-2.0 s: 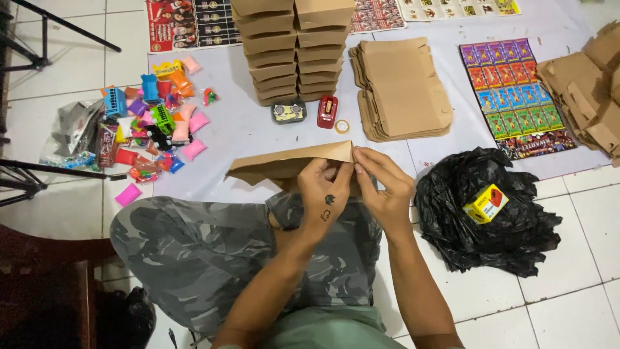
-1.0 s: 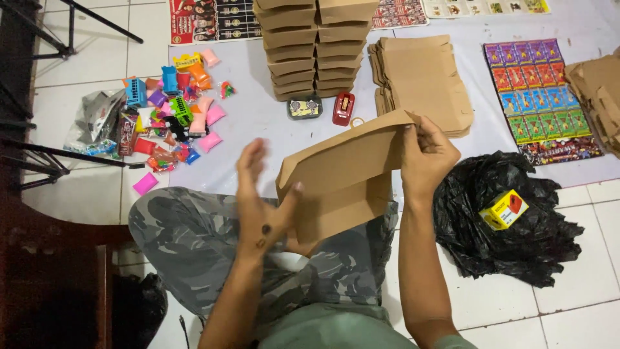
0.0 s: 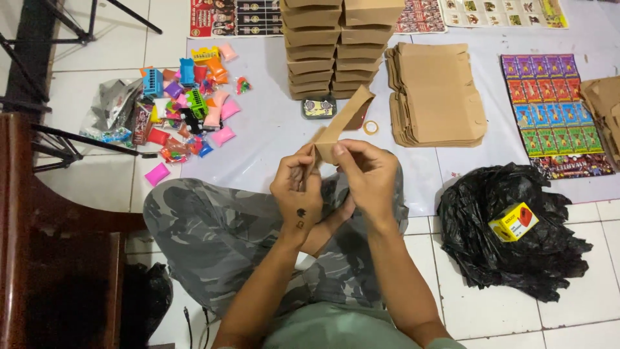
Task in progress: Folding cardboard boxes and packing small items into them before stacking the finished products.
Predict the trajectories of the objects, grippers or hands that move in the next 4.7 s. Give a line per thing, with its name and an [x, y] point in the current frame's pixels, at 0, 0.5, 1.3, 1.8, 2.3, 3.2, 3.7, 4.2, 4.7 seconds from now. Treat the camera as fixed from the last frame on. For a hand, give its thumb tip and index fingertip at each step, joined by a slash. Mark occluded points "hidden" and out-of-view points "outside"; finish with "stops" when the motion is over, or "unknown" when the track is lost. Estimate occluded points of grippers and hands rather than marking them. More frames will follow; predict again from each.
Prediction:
brown cardboard box with hinged lid: [334, 141] [341, 156] [342, 155] [348, 155] [342, 155] [322, 141] [321, 153] [311, 164] [317, 128]
left hand: [315, 164]/[314, 161] [321, 165]/[319, 162] [327, 166]/[323, 151] [331, 171]/[330, 162] [343, 176]/[337, 171] [333, 173]/[306, 140] [282, 143]/[262, 118] [286, 149]/[272, 137] [277, 119]/[281, 114]
right hand: [337, 146]/[335, 146] [335, 157]/[329, 168] [343, 159]/[334, 159] [340, 165]/[337, 162] [347, 173]/[332, 166] [314, 141]/[314, 156] [362, 119]/[345, 117] [346, 164]/[342, 172] [346, 135]/[354, 123]

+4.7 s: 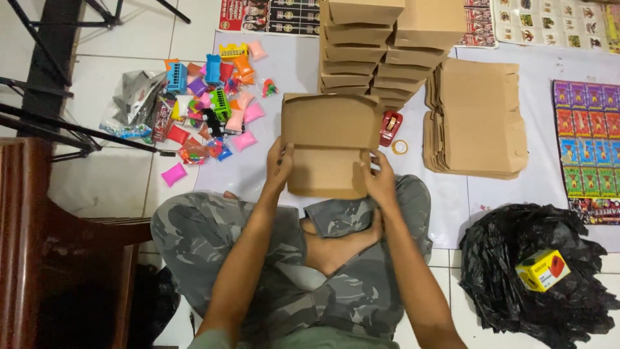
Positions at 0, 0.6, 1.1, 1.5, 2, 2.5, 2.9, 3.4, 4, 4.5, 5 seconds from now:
brown cardboard box with hinged lid: [330, 146] [333, 130] [335, 133] [336, 132] [331, 131] stops
left hand: [289, 142]/[293, 134] [311, 131]/[300, 120] [305, 158]/[294, 146] [318, 168]/[322, 161] [264, 167]/[281, 184] [273, 169]/[285, 185] [260, 131]/[258, 141] [231, 119]/[197, 107] [231, 119]/[213, 108] [169, 103]/[151, 96] [145, 104]/[102, 101]
right hand: [362, 161]/[371, 147] [363, 161]/[373, 140] [379, 163]/[392, 142] [373, 170]/[383, 153] [371, 179]/[381, 161] [360, 179]/[367, 169] [357, 179]/[366, 168] [355, 172]/[361, 165] [354, 168]/[351, 164] stops

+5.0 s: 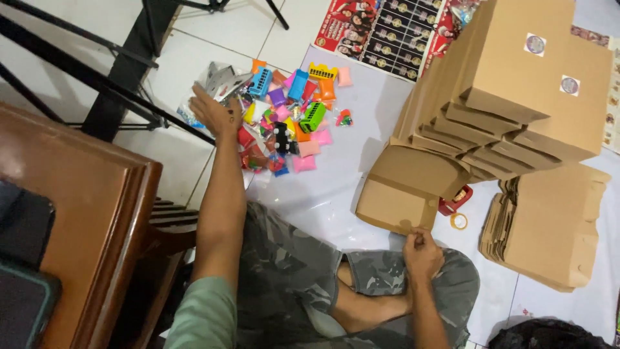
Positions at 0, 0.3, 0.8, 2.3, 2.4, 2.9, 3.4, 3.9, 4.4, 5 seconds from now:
toy jet in clear plastic packet: [213, 92] [218, 91] [216, 70] [408, 338] [406, 340] [396, 324] [390, 334] [365, 287] [410, 276] [407, 239]
left hand: [232, 99]/[194, 85] [214, 97]/[201, 87] [210, 95]/[209, 89] [360, 287]/[407, 287] [359, 287]/[410, 291] [362, 290]/[409, 285] [374, 301]/[401, 283] [357, 253]/[369, 251] [405, 270]/[410, 254] [408, 235]/[397, 218]
right hand: [416, 236]/[414, 233] [415, 236]/[413, 234] [425, 243]/[423, 237] [446, 324]/[444, 341] [445, 329]/outside [439, 324]/[444, 298] [425, 313]/[439, 283] [413, 302]/[422, 276] [395, 309]/[425, 255] [405, 264]/[412, 232]

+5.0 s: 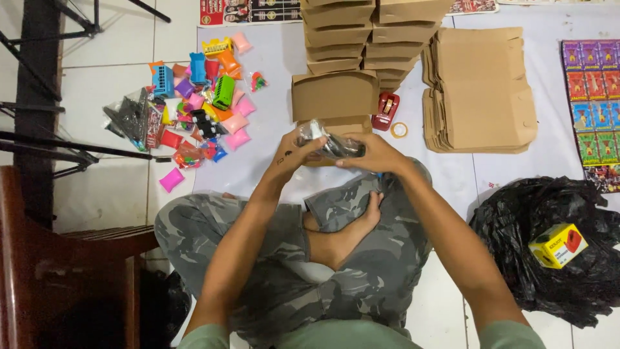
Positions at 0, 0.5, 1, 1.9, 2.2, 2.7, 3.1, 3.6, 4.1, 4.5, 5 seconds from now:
brown cardboard box with hinged lid: [334, 111] [334, 111] [334, 111] [325, 108] [323, 110] [324, 131] [325, 135] [340, 113] [341, 132] [327, 117] [330, 107]
toy jet in clear plastic packet: [331, 144] [326, 144] [328, 133] [318, 131] [316, 134] [316, 139] [319, 137] [324, 134] [336, 146] [334, 129] [330, 121]
small yellow tape dispenser carton: [558, 245] [558, 245] [558, 245] [558, 245] [558, 245] [558, 245] [558, 245] [558, 245] [558, 245] [556, 235] [581, 226]
left hand: [326, 139]/[319, 133] [321, 130]/[312, 145] [310, 122]/[305, 139] [295, 125]/[288, 133] [283, 104]/[266, 85] [276, 127]/[282, 111] [292, 149]/[284, 133] [318, 139]/[308, 123] [334, 147]/[329, 142] [318, 146]/[317, 130] [316, 144]/[322, 104]
right hand: [338, 167]/[338, 140] [339, 157]/[327, 127] [334, 147]/[326, 122] [326, 141]/[324, 122] [325, 143]/[323, 124] [326, 141]/[330, 134] [326, 142]/[332, 133] [335, 148]/[336, 121] [539, 238]/[597, 242] [538, 234]/[584, 241] [551, 226]/[607, 227]

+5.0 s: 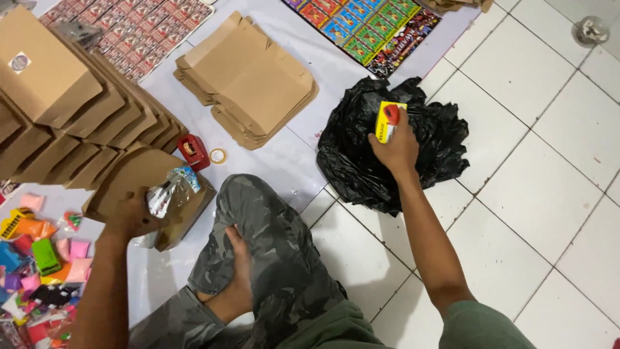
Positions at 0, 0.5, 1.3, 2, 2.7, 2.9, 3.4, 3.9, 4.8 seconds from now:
brown cardboard box with hinged lid: [150, 189] [156, 202] stops
toy jet in clear plastic packet: [167, 197] [179, 187] [219, 219] [179, 259] [124, 315] outside [86, 345] [71, 347] outside
small yellow tape dispenser carton: [390, 121] [299, 127] [303, 146] stops
single black plastic bag: hidden hidden [389, 129] [399, 128] [228, 267] [190, 253] [126, 262] [65, 278] [116, 312]
left hand: [169, 224]/[147, 191] [189, 224]/[171, 190] [220, 241]/[227, 200] [147, 279]/[203, 228] outside/[152, 279] outside/[110, 311] outside/[104, 305] outside/[79, 306] outside
right hand: [372, 138]/[401, 110] [284, 139]/[305, 118] [389, 145]/[389, 143] [397, 137]/[403, 136] [255, 222]/[239, 226] [179, 192]/[170, 184] [145, 271]/[138, 224] [156, 281]/[137, 276] [142, 283]/[133, 269]

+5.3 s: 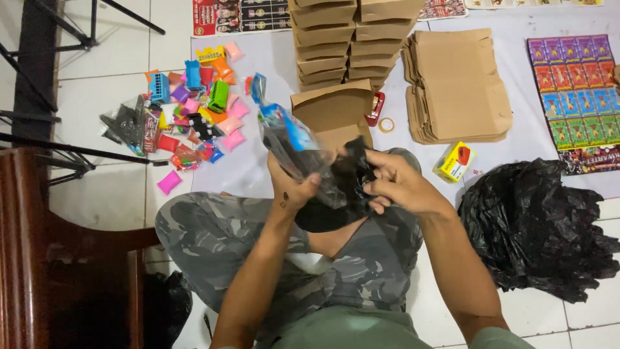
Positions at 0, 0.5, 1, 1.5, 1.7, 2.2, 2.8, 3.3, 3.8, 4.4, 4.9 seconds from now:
toy jet in clear plastic packet: [295, 150] [345, 180] [351, 173] [355, 169] [343, 163] [359, 168] hidden hidden hidden hidden hidden
single black plastic bag: [344, 189] [360, 176] [336, 175] [341, 164] [345, 159] [348, 159] [356, 174] [366, 162] [378, 175] [341, 172] [342, 176]
left hand: [323, 178]/[295, 135] [356, 206]/[327, 164] [338, 171]/[324, 161] [352, 194]/[348, 148] [355, 176]/[350, 158] [297, 226]/[302, 194] [319, 206]/[329, 168] [317, 183]/[318, 145] [343, 178]/[321, 146] [342, 172]/[310, 144] [329, 180]/[330, 152]
right hand: [366, 187]/[343, 152] [372, 212]/[349, 150] [346, 240]/[337, 212] [367, 188]/[365, 128] [385, 175]/[382, 115] [395, 172]/[387, 109] [396, 172]/[384, 145] [436, 141]/[429, 115] [324, 172]/[320, 158] [338, 173]/[334, 140] [348, 174]/[335, 167]

